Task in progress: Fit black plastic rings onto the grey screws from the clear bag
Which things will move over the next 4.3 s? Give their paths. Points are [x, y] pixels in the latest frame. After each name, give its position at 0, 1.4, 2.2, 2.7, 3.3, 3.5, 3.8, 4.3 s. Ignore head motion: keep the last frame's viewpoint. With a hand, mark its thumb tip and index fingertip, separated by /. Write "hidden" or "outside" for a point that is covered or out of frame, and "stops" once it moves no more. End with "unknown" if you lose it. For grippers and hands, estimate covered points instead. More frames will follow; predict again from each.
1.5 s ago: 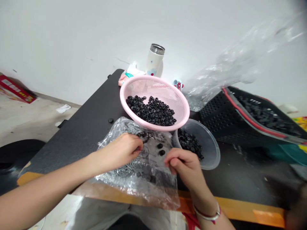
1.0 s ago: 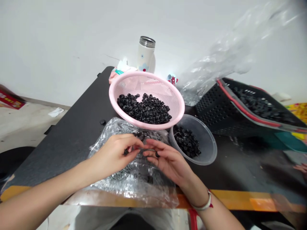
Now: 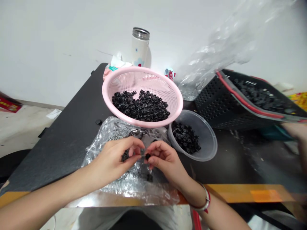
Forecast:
black plastic cap: [148, 157] [148, 157] [150, 158] [156, 153] [152, 157] [152, 156] [152, 157] [150, 160]
black plastic ring: hidden hidden [146, 114] [142, 147] [147, 156] [148, 155] [149, 155] [147, 160]
grey screw: [143, 157] [145, 157] [147, 158] [153, 152] hidden hidden hidden hidden
left hand: [138, 152]/[142, 149] [141, 156]/[142, 144] [144, 116]/[145, 113] [144, 153]/[148, 141] [149, 163]/[148, 152] [149, 160]/[149, 153] [149, 160]/[151, 152] [149, 161]/[150, 156]
right hand: [147, 159]/[148, 152] [145, 161]/[147, 155] [148, 163]/[149, 157] [154, 159]/[154, 151] [151, 161]/[151, 156] [150, 162]/[153, 156] [152, 161]/[153, 158] [150, 164]/[149, 152]

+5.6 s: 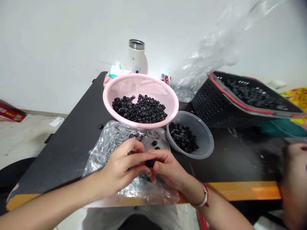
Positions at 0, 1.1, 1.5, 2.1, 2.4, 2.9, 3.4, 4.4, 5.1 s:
black plastic cap: hidden hidden hidden hidden hidden hidden [169, 147] [144, 158] [146, 157]
left hand: [146, 164]/[157, 155] [128, 142]/[140, 143] [121, 138]/[135, 139] [133, 146]/[139, 150] [135, 160]/[134, 158] [135, 156]/[134, 158] [139, 150]/[139, 153] [138, 154]/[146, 151] [140, 110]/[145, 110]
right hand: [155, 167]/[144, 165] [156, 149]/[152, 146] [195, 125]/[192, 116] [188, 146]/[179, 130] [182, 145]/[174, 134] [181, 140]/[177, 141] [167, 149]/[164, 142] [143, 161]/[141, 156] [148, 160]/[144, 155]

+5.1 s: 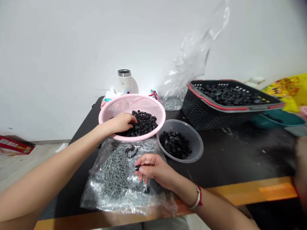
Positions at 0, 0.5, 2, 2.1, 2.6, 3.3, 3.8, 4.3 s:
black plastic ring: hidden [134, 129] [135, 167] [135, 166] [135, 165] [136, 167] [135, 169] [136, 170]
left hand: [132, 125]/[137, 124] [133, 131]/[136, 128] [136, 172]/[137, 162] [137, 170]/[138, 163] [137, 169]/[138, 163] [137, 170]/[138, 164] [137, 171]/[139, 166] [138, 175]/[140, 163]
right hand: [139, 170]/[137, 166] [140, 169]/[138, 165] [136, 172]/[137, 167] [136, 170]/[139, 165] [138, 168]/[138, 166] [137, 167]/[142, 164] [138, 169]/[138, 162] [140, 171]/[135, 174]

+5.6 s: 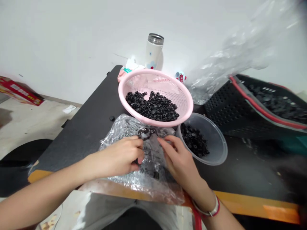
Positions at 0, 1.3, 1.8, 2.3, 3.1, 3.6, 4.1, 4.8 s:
black plastic cap: hidden [194, 132] [158, 156] [157, 153] [155, 156] [158, 154] [159, 155] [162, 154]
left hand: [138, 165]/[140, 163] [141, 141]/[144, 146] [136, 140]/[141, 143] [150, 153]/[153, 146] [151, 151]/[153, 155] [148, 149]/[158, 141] [158, 115]/[154, 117] [160, 114]/[160, 111]
right hand: [170, 149]/[160, 139] [196, 135]/[193, 131] [155, 159]/[153, 155] [153, 158]/[154, 151] [157, 156]/[153, 152] [162, 156]/[155, 151] [163, 156]/[157, 152] [166, 156]/[159, 151]

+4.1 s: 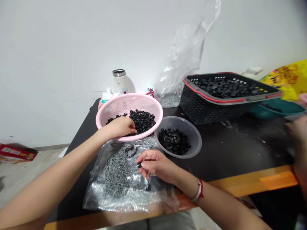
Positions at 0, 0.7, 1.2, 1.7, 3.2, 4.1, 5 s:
black plastic cap: [140, 165] [141, 163] [143, 157] [142, 159] [141, 161] [140, 167] [144, 159]
black plastic ring: hidden [134, 125] [132, 156] [136, 159] [138, 161] [139, 167] [144, 159]
left hand: [136, 130]/[134, 132] [135, 128]/[135, 126] [133, 158]/[135, 153] [137, 164]/[137, 156] [139, 166]/[140, 157] [139, 168]/[145, 159] [130, 155]/[135, 151]
right hand: [141, 165]/[138, 163] [143, 163]/[140, 161] [143, 157]/[142, 155] [140, 162]/[141, 158] [139, 166]/[140, 161] [139, 174]/[134, 168] [144, 162]/[137, 157]

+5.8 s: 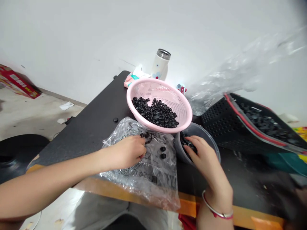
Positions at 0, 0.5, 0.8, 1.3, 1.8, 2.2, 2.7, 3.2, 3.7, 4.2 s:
black plastic cap: hidden hidden [191, 140] [163, 154] [157, 156] [158, 158] [162, 153] [164, 155] [167, 154] [164, 155]
grey screw: hidden hidden [155, 142] [158, 148] [157, 153] [156, 157] [158, 156] [161, 154] [164, 153] hidden
black plastic ring: hidden hidden hidden hidden hidden hidden hidden [163, 113] [158, 147] [158, 152]
left hand: [139, 155]/[140, 160] [144, 147]/[144, 151] [154, 144]/[154, 146] [158, 146]/[156, 147] [160, 153]/[158, 152] [157, 154]/[157, 155] [156, 120]/[160, 121] [162, 118]/[168, 116] [161, 151]/[159, 143] [159, 158]/[159, 149]
right hand: [186, 145]/[183, 139] [185, 150]/[181, 151] [191, 143]/[189, 139] [162, 157]/[162, 151] [156, 160]/[161, 151] [156, 161]/[161, 158] [161, 156]/[162, 152] [161, 158]/[163, 154] [166, 158]/[168, 153] [162, 158]/[163, 154]

